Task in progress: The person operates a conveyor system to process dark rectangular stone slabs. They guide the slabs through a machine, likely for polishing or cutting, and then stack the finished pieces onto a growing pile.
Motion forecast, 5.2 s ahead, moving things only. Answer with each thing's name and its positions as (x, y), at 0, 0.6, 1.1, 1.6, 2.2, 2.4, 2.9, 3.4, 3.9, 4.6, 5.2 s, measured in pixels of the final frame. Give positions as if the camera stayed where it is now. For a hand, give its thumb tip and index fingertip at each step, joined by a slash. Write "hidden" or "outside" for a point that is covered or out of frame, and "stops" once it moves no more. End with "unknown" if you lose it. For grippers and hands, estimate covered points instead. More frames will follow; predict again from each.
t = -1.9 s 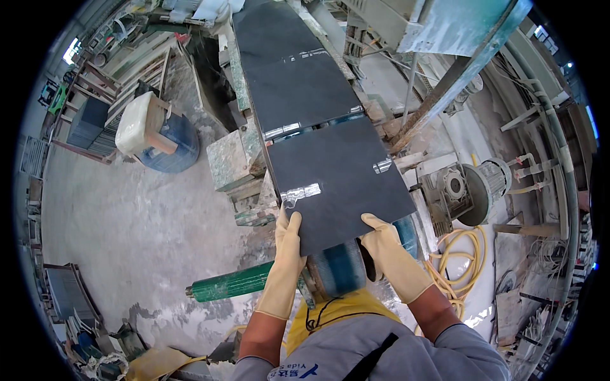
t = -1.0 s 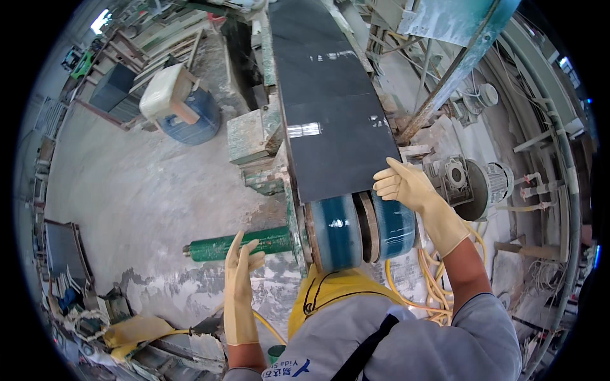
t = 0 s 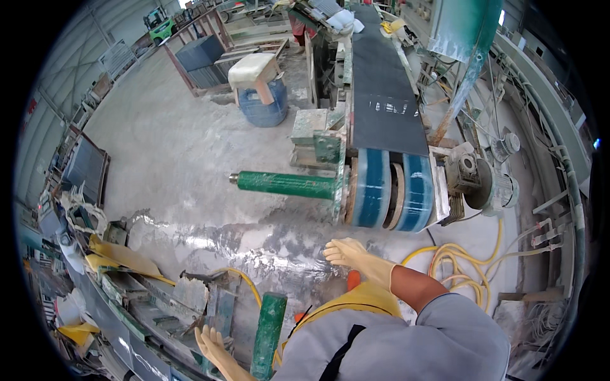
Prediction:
left hand: (201, 334)/(195, 329) (189, 375)/(179, 374) (193, 379)/(184, 378) (193, 379)/(183, 379) (195, 380)/(185, 380) stops
right hand: (335, 241)/(327, 246) (255, 289)/(255, 296) (263, 275)/(262, 282) (259, 272)/(262, 276) (270, 264)/(271, 269) (261, 270)/(263, 274) (265, 273)/(267, 277) (262, 275)/(266, 279) (262, 276)/(265, 280) (261, 277)/(265, 281) (267, 276)/(270, 282)

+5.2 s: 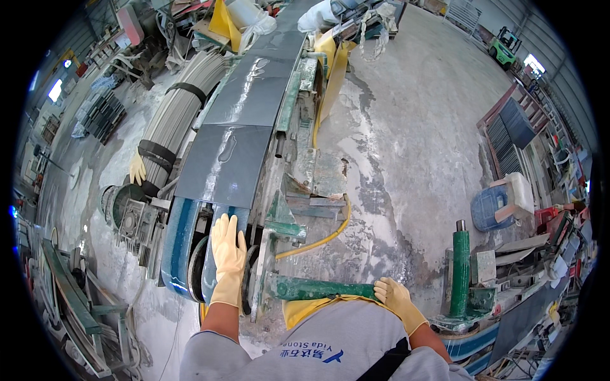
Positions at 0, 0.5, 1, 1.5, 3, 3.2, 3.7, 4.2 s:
dark rectangular stone slab: (223, 165) (223, 165) (223, 165) (223, 165) (206, 191) (274, 224) (468, 333) (482, 363)
left hand: (239, 233)/(233, 218) (238, 237)/(232, 222) (238, 240)/(232, 225) (236, 244)/(229, 229) (187, 226)/(195, 205) (229, 265)/(237, 230) (451, 318)/(447, 313) (484, 340)/(483, 336)
right hand: (392, 279)/(381, 279) (389, 280)/(381, 280) (389, 281)/(381, 280) (389, 281)/(381, 280) (399, 283)/(391, 281) (389, 281)/(376, 273) (451, 349)/(452, 336) (459, 377)/(462, 369)

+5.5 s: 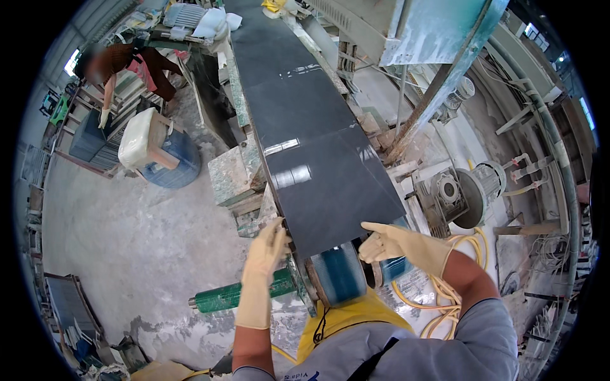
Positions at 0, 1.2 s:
left hand: (282, 233)/(279, 222) outside
right hand: (365, 226)/(360, 246) (317, 344)/(309, 348)

